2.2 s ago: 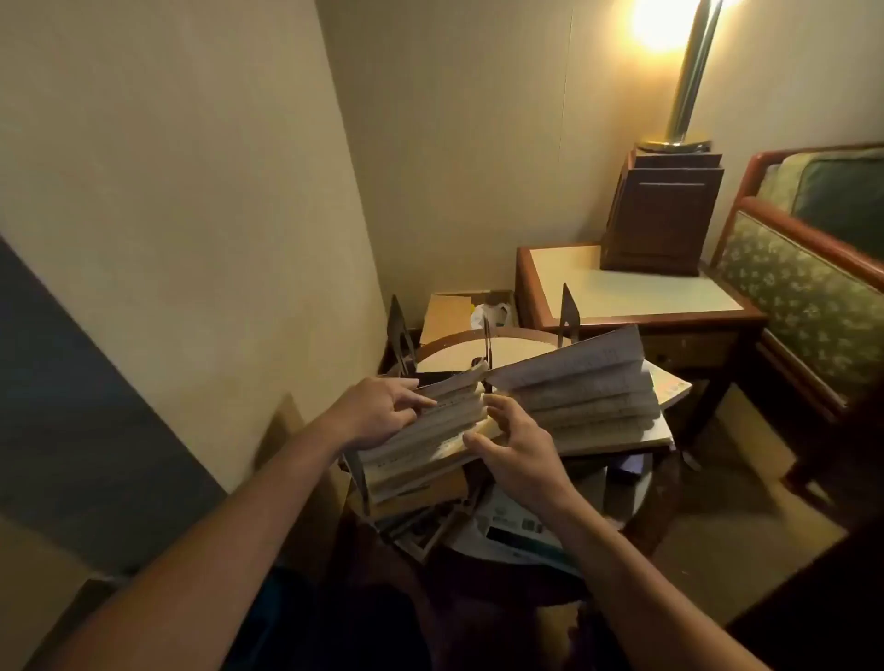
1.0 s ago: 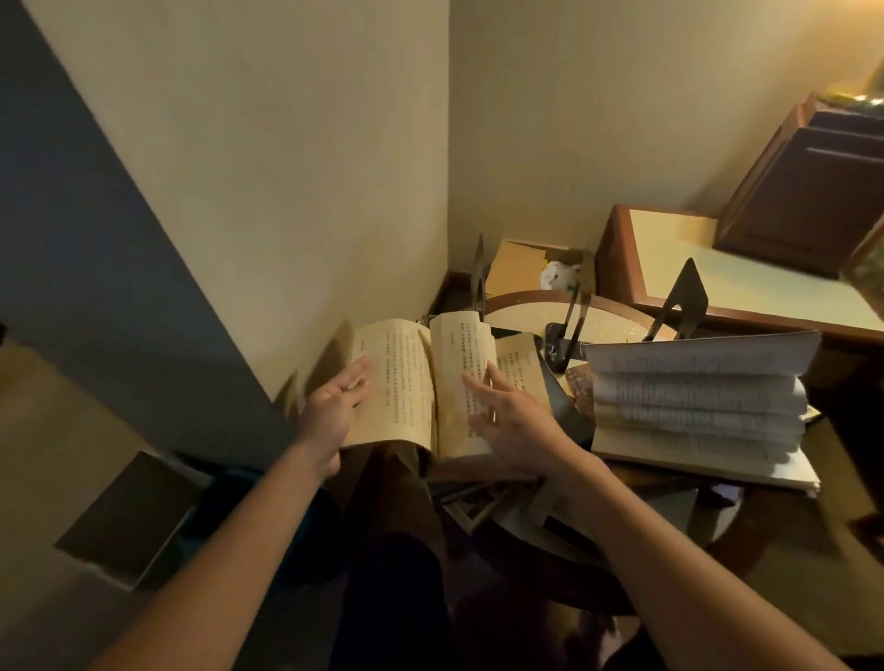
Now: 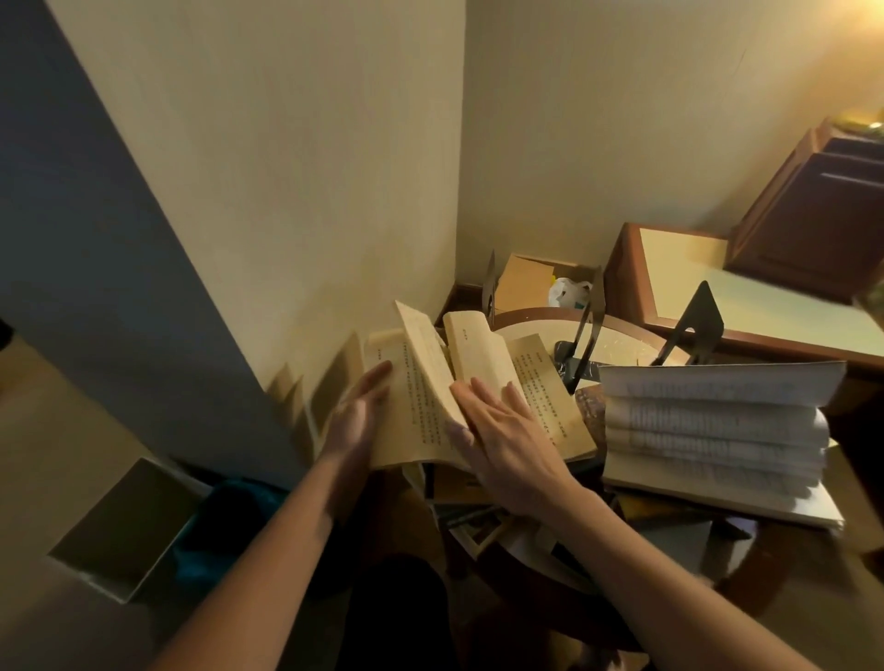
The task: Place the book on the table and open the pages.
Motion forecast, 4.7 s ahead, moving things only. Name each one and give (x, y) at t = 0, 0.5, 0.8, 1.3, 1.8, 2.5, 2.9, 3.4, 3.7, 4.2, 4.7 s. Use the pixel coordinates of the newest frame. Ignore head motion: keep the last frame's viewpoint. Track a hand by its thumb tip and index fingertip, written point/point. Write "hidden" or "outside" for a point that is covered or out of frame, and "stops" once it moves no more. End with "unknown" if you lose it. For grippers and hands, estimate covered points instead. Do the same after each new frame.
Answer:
blue paperback with yellowed pages: (459, 394) (475, 400) (477, 413) stops
left hand: (385, 374)/(393, 361) (437, 417)/(391, 370) (439, 426)/(397, 396) (439, 404)/(428, 373) (439, 455)/(430, 418) (448, 458)/(428, 420) (440, 394)/(424, 368) (449, 454)/(434, 416) (439, 413)/(421, 387) (428, 425)/(399, 381) (410, 396)/(407, 364)
right hand: (449, 423)/(450, 377) (452, 416)/(456, 378) (458, 424)/(464, 380) (454, 428)/(461, 382) (454, 428)/(460, 384) (455, 426)/(463, 381) (455, 426)/(462, 382) (456, 426)/(463, 381) (455, 426)/(463, 382) (490, 420)/(509, 364) (460, 382)/(466, 351)

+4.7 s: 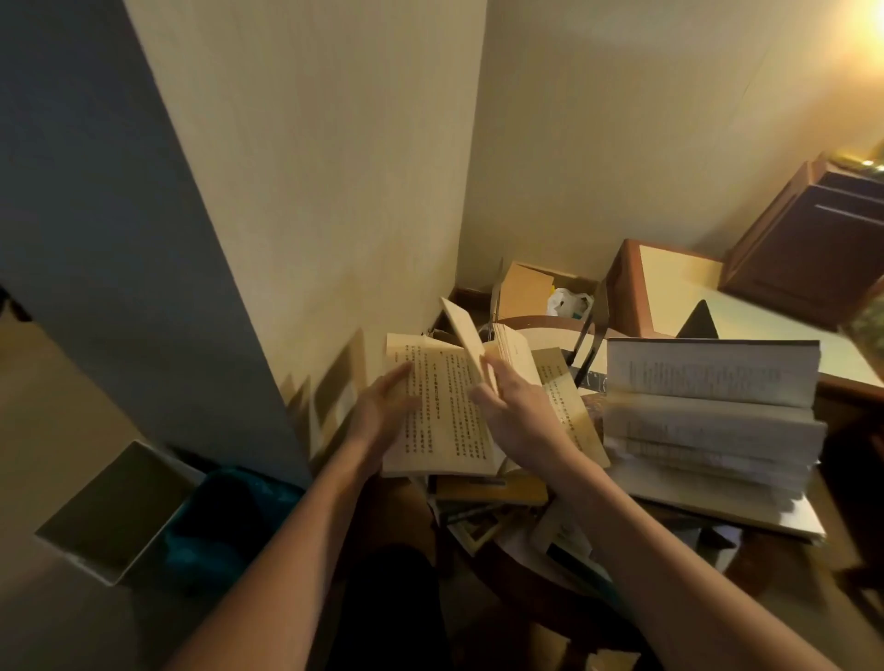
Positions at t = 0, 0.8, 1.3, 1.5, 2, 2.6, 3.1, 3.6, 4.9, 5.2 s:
left hand: (419, 392)/(417, 362) (437, 414)/(394, 371) (427, 411)/(390, 352) (437, 409)/(392, 352) (462, 393)/(452, 362) (468, 430)/(455, 387) (455, 438)/(443, 399) (452, 403)/(442, 371) (448, 407)/(397, 384) (448, 411)/(407, 376)
right hand: (471, 381)/(478, 352) (510, 371)/(529, 326) (448, 401)/(484, 348) (476, 407)/(492, 341) (521, 434)/(515, 385) (510, 411)/(537, 383) (520, 432)/(519, 386) (513, 413)/(521, 385) (514, 405)/(532, 358) (496, 427)/(546, 355)

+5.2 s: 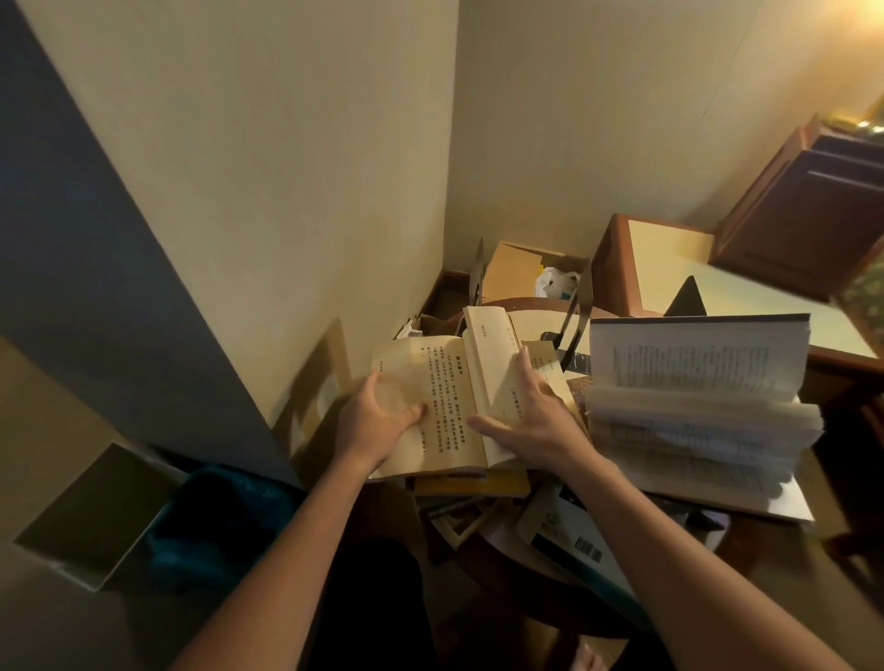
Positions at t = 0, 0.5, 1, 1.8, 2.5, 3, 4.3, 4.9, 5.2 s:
blue paperback with yellowed pages: (474, 403) (475, 397) (473, 404) (478, 401) (480, 403) (480, 404) (480, 403) (474, 412) (456, 427)
left hand: (425, 403)/(382, 368) (415, 381)/(380, 339) (382, 374)/(371, 372) (431, 398)/(430, 365) (434, 413)/(429, 379) (431, 407)/(424, 375) (426, 383)/(411, 355) (421, 415)/(373, 368) (397, 431)/(367, 379)
right hand: (474, 419)/(526, 341) (471, 378)/(504, 318) (430, 417)/(424, 385) (447, 406)/(448, 369) (449, 406)/(449, 368) (449, 405)/(449, 368) (449, 406)/(449, 369) (442, 419)/(443, 378) (445, 432)/(449, 391)

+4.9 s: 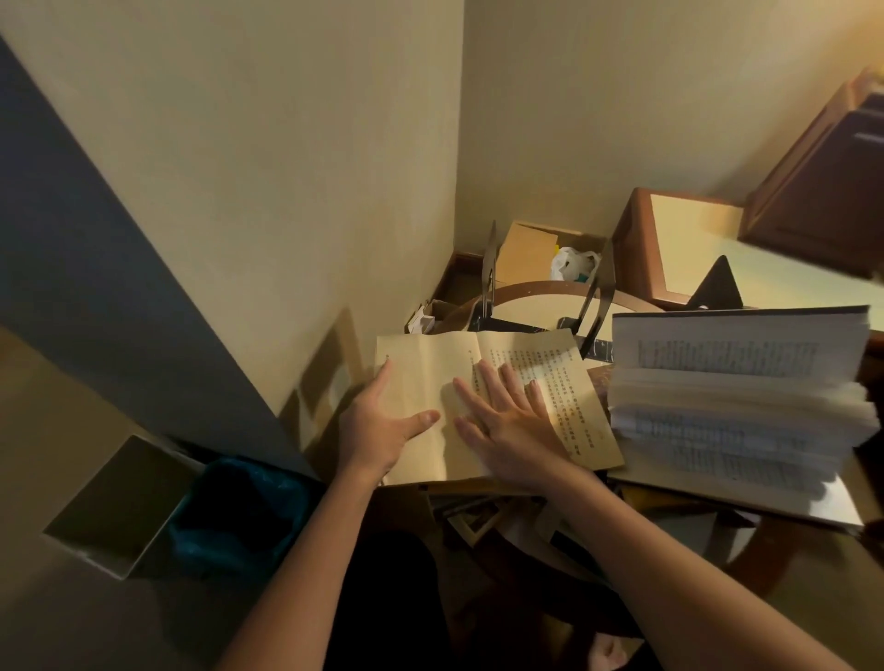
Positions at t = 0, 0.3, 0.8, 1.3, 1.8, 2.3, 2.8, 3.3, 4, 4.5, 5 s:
blue paperback with yellowed pages: (489, 407) (471, 423) (447, 440) (458, 436) (502, 422) (506, 413) (538, 401) (560, 433) (573, 399) (574, 453) (521, 256)
left hand: (433, 411)/(383, 361) (409, 428)/(377, 374) (379, 443)/(362, 382) (415, 387)/(399, 323) (501, 393)/(521, 404) (468, 390)/(449, 360) (527, 357)/(493, 304) (553, 396)/(519, 308) (560, 344)/(504, 284) (524, 366)/(561, 347) (512, 188)/(514, 184)
right hand: (455, 415)/(456, 372) (458, 430)/(462, 385) (495, 457)/(522, 414) (550, 425)/(542, 383) (541, 387)/(550, 345) (542, 433)/(550, 355) (585, 361)/(574, 315) (609, 351)/(595, 308) (626, 388)/(624, 319) (612, 439)/(605, 329) (635, 363)/(637, 307)

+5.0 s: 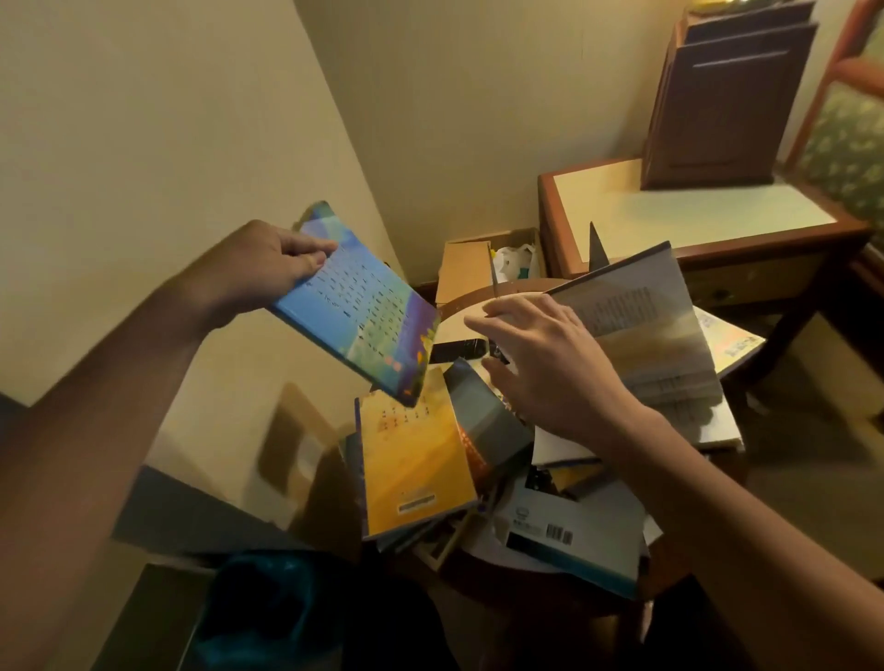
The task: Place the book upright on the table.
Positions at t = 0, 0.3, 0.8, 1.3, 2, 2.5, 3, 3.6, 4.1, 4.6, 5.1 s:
blue paperback with yellowed pages: (359, 304) (398, 278) (417, 307) (423, 304) (420, 308) (426, 308) (416, 301) stops
grey-covered book with white pages: (635, 360) (635, 360) (635, 360) (635, 360) (635, 360) (635, 360) (635, 360) (619, 396) (604, 373) (497, 416) (465, 428)
left hand: (325, 253)/(336, 246) (374, 240)/(380, 231) (400, 274)/(405, 264) (407, 285)/(407, 263) (406, 299)/(398, 256) (422, 310)/(406, 265) (584, 420)/(576, 302) (608, 377)/(588, 370) (598, 335)/(559, 361) (429, 388)/(382, 318) (378, 436)/(359, 401)
right hand: (483, 364)/(470, 314) (545, 343)/(542, 278) (564, 358)/(557, 287) (557, 353)/(554, 282) (553, 345)/(550, 282) (575, 365)/(555, 295) (653, 398)/(689, 319) (676, 437)/(712, 368) (681, 399)/(698, 340) (540, 402)/(513, 337) (471, 397)/(470, 359)

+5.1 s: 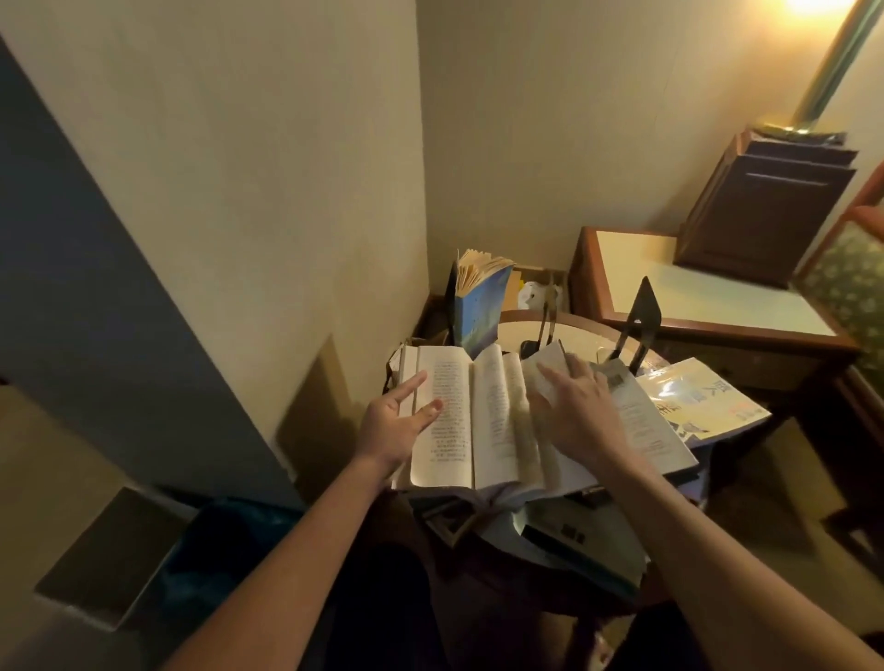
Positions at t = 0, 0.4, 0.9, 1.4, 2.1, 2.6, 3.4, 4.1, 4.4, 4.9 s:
left hand: (441, 405)/(426, 371) (447, 393)/(430, 362) (438, 409)/(424, 372) (440, 409)/(425, 374) (443, 413)/(426, 375) (442, 415)/(425, 379) (441, 421)/(424, 387) stops
right hand: (532, 392)/(534, 360) (472, 426)/(471, 390) (505, 427)/(521, 374) (475, 464)/(512, 382) (528, 437)/(534, 410) (505, 453)/(548, 391) (503, 497)/(562, 394) (533, 513)/(574, 394) (531, 507)/(576, 396) (541, 461)/(557, 393)

